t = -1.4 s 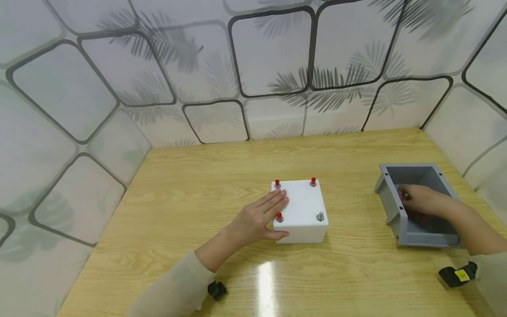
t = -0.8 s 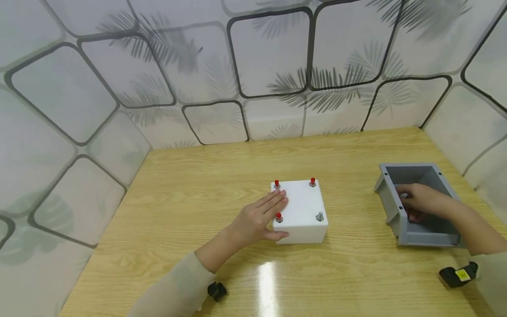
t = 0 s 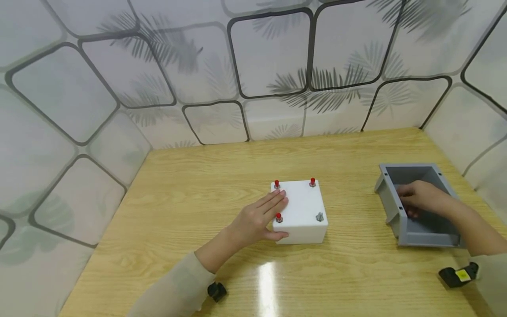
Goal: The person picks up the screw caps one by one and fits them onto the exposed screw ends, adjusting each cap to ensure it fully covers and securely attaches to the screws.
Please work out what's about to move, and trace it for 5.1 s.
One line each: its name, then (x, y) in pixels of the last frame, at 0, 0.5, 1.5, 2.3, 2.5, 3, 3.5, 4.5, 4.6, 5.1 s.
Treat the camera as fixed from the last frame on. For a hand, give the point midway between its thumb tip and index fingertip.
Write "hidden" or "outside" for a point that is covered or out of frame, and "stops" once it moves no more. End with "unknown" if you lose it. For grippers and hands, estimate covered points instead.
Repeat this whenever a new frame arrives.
small red screw cap: hidden hidden hidden hidden (407, 203) (413, 205) (418, 204) (411, 208) (409, 207) (399, 212)
right hand: (394, 200) (395, 200) (396, 200) (400, 200) (403, 201) (409, 201) (415, 200) (408, 203) (406, 204) (397, 208)

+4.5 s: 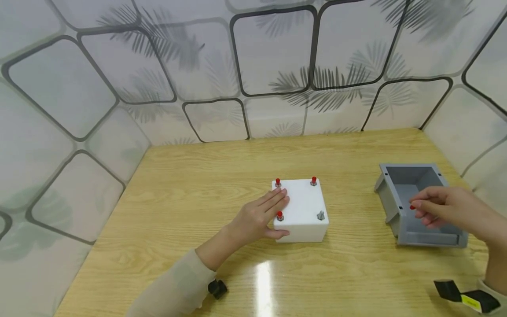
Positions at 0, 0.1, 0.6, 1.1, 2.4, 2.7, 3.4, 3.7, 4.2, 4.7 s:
small red screw cap: (412, 208) (410, 208) (400, 212) (389, 213) (365, 212) (361, 212) (349, 210) (342, 211) (331, 211) (323, 211)
right hand: (409, 203) (407, 204) (398, 208) (387, 210) (366, 211) (362, 209) (350, 209) (342, 210) (330, 212) (321, 211)

